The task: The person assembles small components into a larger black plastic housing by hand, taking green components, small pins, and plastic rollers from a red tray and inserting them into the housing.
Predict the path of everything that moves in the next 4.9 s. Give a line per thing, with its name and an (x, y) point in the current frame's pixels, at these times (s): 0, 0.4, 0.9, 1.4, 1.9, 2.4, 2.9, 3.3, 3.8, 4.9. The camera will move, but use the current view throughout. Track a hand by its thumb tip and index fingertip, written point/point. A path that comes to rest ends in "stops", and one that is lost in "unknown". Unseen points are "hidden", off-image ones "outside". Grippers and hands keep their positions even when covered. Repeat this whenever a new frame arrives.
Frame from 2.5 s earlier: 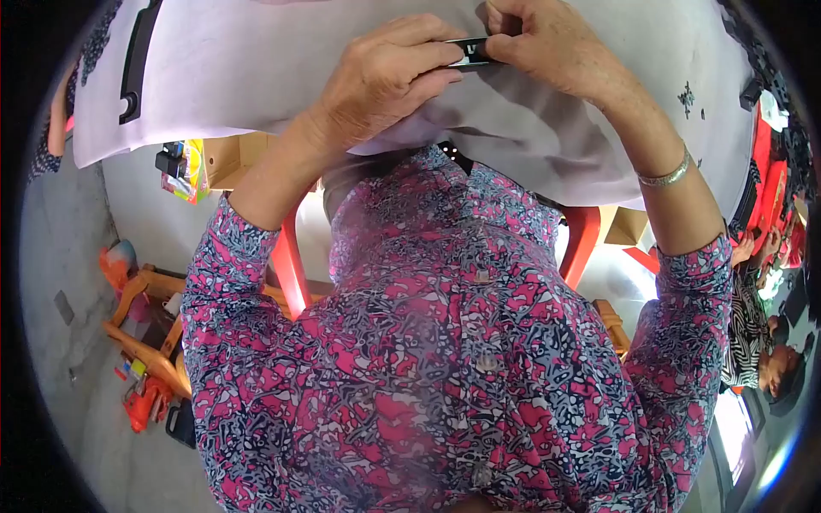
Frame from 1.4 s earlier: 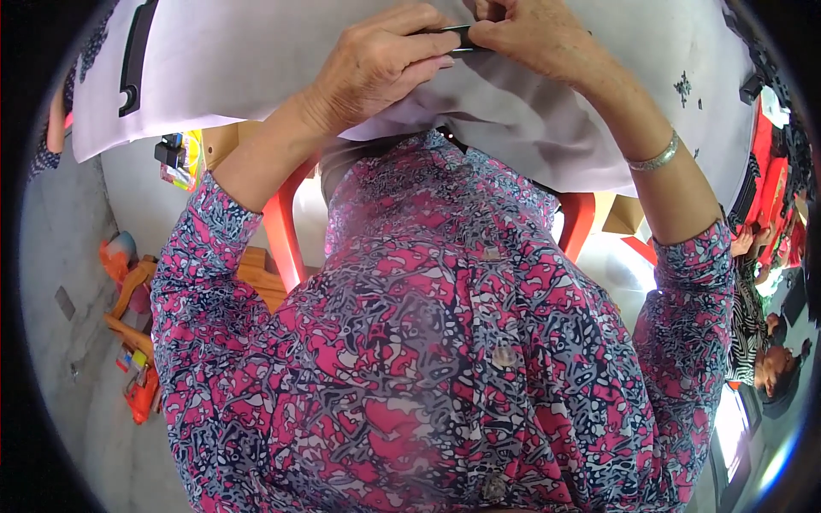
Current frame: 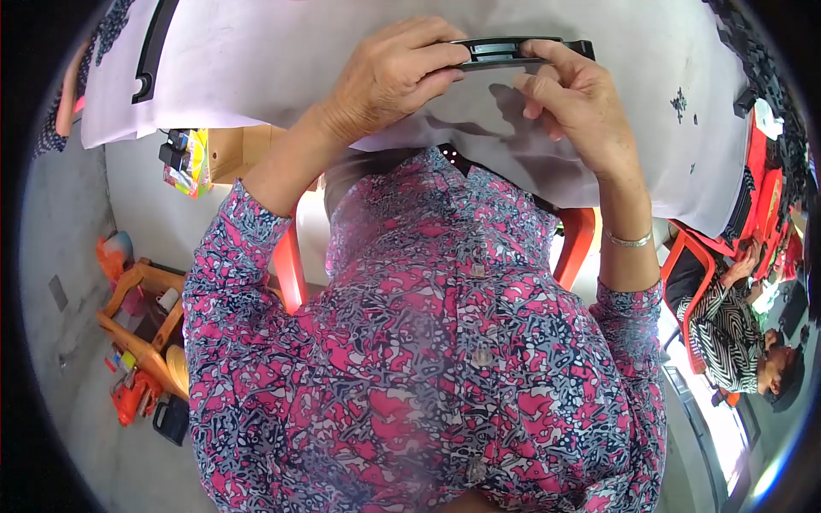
long black plastic housing: (488, 53) (485, 53) (483, 52) (450, 53) (450, 56) (465, 70) (317, 66) (170, 41) (172, 29) (160, 39)
left hand: (453, 76)/(465, 53) (461, 72)/(468, 57) (462, 71)/(464, 56) (456, 70)/(446, 38) (463, 70)/(456, 39) (472, 83)/(476, 52) (327, 107)/(304, 71) (187, 66)/(163, 65) (174, 62)/(153, 58) (254, 83)/(234, 61)
right hand: (519, 80)/(515, 55) (524, 87)/(516, 47) (525, 89)/(526, 56) (499, 75)/(472, 40) (483, 94)/(485, 68) (489, 89)/(484, 65) (560, 30)/(566, 33) (505, 48)/(516, 51) (502, 52)/(509, 47) outside

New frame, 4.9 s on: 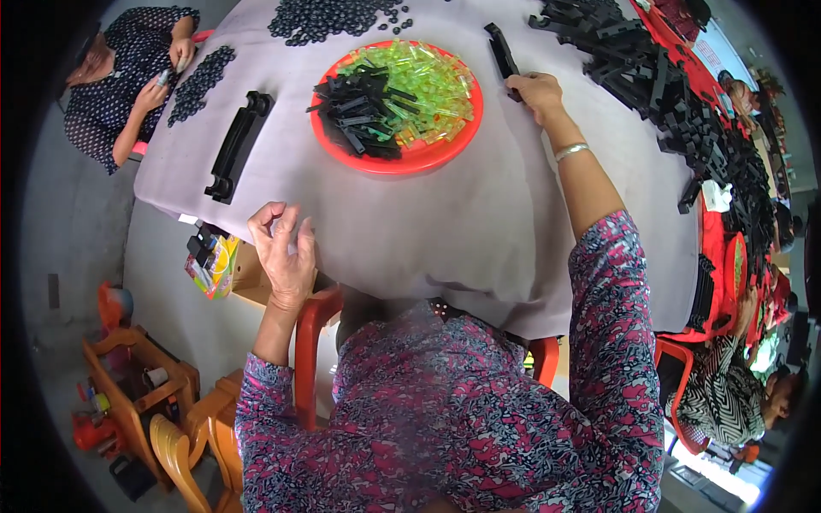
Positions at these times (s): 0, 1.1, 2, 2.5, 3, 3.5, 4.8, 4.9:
long black plastic housing: (504, 62) (453, 223) (449, 231) (454, 230) (474, 233) (455, 227) (463, 226) (465, 225)
small translucent green vial: hidden hidden (453, 112) (505, 177) (492, 226) (478, 221) stops
left hand: (304, 224)/(295, 203) (454, 237)/(465, 208) (461, 244)/(469, 214) (466, 236)/(478, 192) (479, 241)/(494, 191) (453, 232)/(465, 196) (457, 244)/(468, 230) (459, 240)/(468, 231)
right hand: (508, 81)/(516, 84) (510, 228)/(508, 218) (455, 116)/(456, 111) (512, 184)/(508, 178) (507, 232)/(505, 218) (494, 224)/(493, 218) (460, 259)/(480, 228) (460, 259)/(475, 230)

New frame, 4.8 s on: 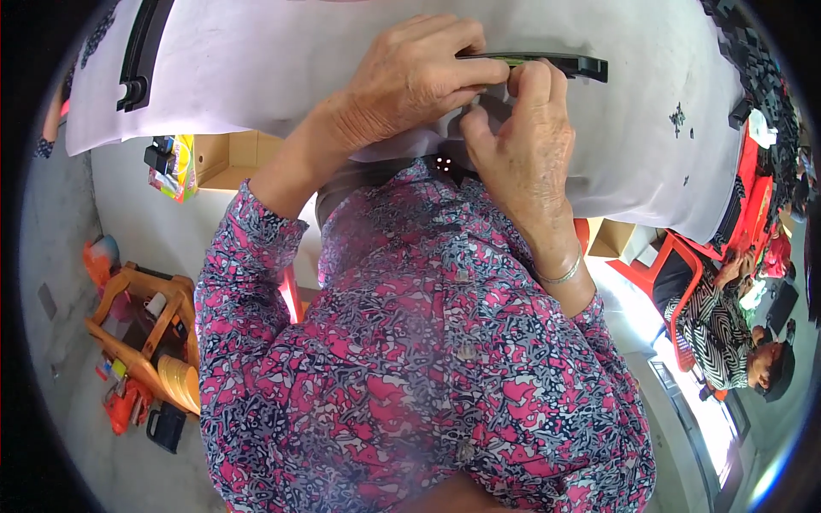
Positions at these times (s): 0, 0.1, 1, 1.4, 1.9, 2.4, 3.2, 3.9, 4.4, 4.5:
small translucent green vial: (509, 62) (511, 60) hidden hidden (492, 51) (491, 56) (497, 56) (504, 57) (494, 54) (495, 56)
left hand: (474, 88)/(494, 70) (478, 83)/(493, 72) (478, 89)/(509, 62) (486, 87)/(509, 59) (470, 80)/(487, 61) (478, 80)/(485, 59) (479, 77)/(477, 62) (474, 82)/(473, 61) (486, 83)/(480, 63) (487, 86)/(481, 63)
right hand: (479, 108)/(511, 69) (478, 109)/(503, 72) (478, 108)/(496, 103) (493, 96)/(521, 106) (484, 100)/(503, 102) (482, 101)/(491, 97) (493, 97)/(508, 95) (508, 117)/(520, 102) (490, 104)/(493, 69) (492, 106)/(492, 72)

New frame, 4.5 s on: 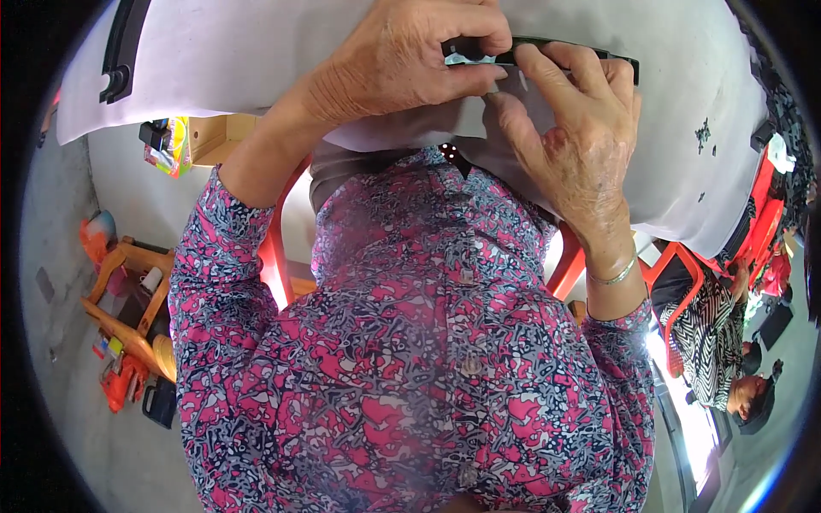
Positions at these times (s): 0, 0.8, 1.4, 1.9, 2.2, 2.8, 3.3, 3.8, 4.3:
long black plastic housing: (509, 53) (523, 71) (523, 67) (505, 59) (499, 58) (519, 64) (523, 65) (512, 69) (511, 76)
small translucent green vial: (519, 46) (536, 72) (543, 74) (541, 74) (539, 74) (537, 74) (548, 75) (537, 70) (536, 74)
left hand: (505, 79)/(502, 53) (494, 83)/(490, 65) (481, 68)/(511, 29) (488, 61)/(520, 35) (478, 70)/(515, 37) (474, 62)/(506, 24) (514, 60)/(532, 55) (499, 89)/(511, 79) (495, 97)/(513, 89)
right hand: (507, 99)/(512, 62) (596, 79)/(596, 62) (563, 71)/(555, 58) (534, 63)/(533, 54) (534, 59)/(538, 60) (572, 69)/(556, 54) (557, 69)/(560, 66) (558, 87)/(568, 83) (561, 99)/(565, 91)

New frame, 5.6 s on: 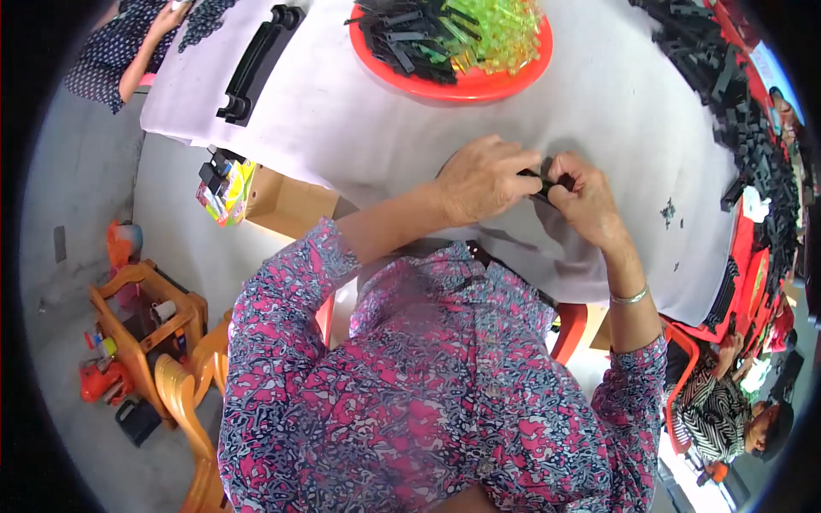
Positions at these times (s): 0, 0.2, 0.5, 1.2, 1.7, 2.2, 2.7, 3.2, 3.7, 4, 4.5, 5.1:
long black plastic housing: (526, 178) (529, 176) (536, 179) (539, 181) (539, 181) (539, 181) (540, 175) (545, 163) (538, 160) (534, 159) (541, 159) (546, 165)
small flat black plastic strip: hidden hidden hidden hidden (538, 126) (558, 149) (571, 170) (559, 161) (558, 156) (557, 156) (557, 159) (557, 164)
left hand: (521, 191)/(524, 190) (519, 190)/(531, 183) (514, 203)/(537, 185) (471, 125)/(476, 100) (534, 113)/(536, 106) (549, 140)/(551, 130) (528, 168)/(543, 145) (531, 172)/(543, 146) (526, 174)/(535, 137) (524, 170)/(532, 137) (521, 175)/(536, 160) (514, 176)/(539, 163)
right hand: (557, 189)/(560, 183) (566, 169)/(560, 160) (512, 45)/(507, 36) (507, 19)/(506, 20) (546, 123)/(541, 127) (568, 154)/(559, 156) (591, 177)/(580, 178) (579, 164)/(572, 175) (580, 156)/(577, 168) (577, 157)/(576, 165) (578, 162)/(576, 164) (575, 167)/(573, 173)

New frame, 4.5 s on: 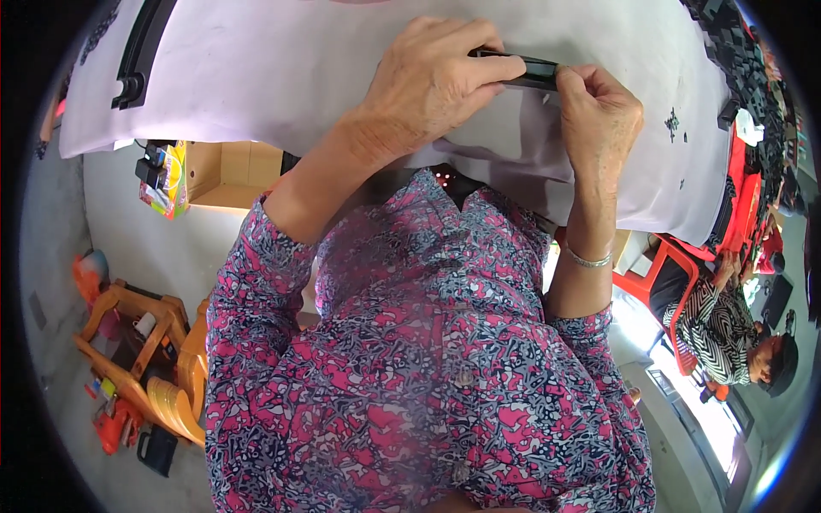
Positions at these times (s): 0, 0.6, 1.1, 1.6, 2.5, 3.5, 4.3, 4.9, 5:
long black plastic housing: (520, 69) (527, 76) (535, 79) (538, 80) (541, 79) (540, 79) (542, 84) (550, 77) (552, 78)
small flat black plastic strip: (539, 69) (540, 75) (547, 76) (547, 77) (545, 79) (553, 81) (558, 89) (563, 81) (565, 81)
left hand: (493, 91)/(513, 71) (485, 94)/(517, 74) (487, 97)/(522, 76) (496, 98)/(531, 75) (506, 95)/(536, 76) (507, 91)/(542, 82) (511, 96)/(547, 88) (519, 94)/(551, 84) (518, 93)/(551, 83)
right hand: (567, 73)/(562, 76) (564, 79)/(560, 86) (543, 107)/(560, 83) (533, 111)/(556, 81) (540, 108)/(550, 80) (566, 82)/(562, 76) (572, 89)/(570, 86) (566, 79)/(561, 77) (567, 78)/(562, 77)

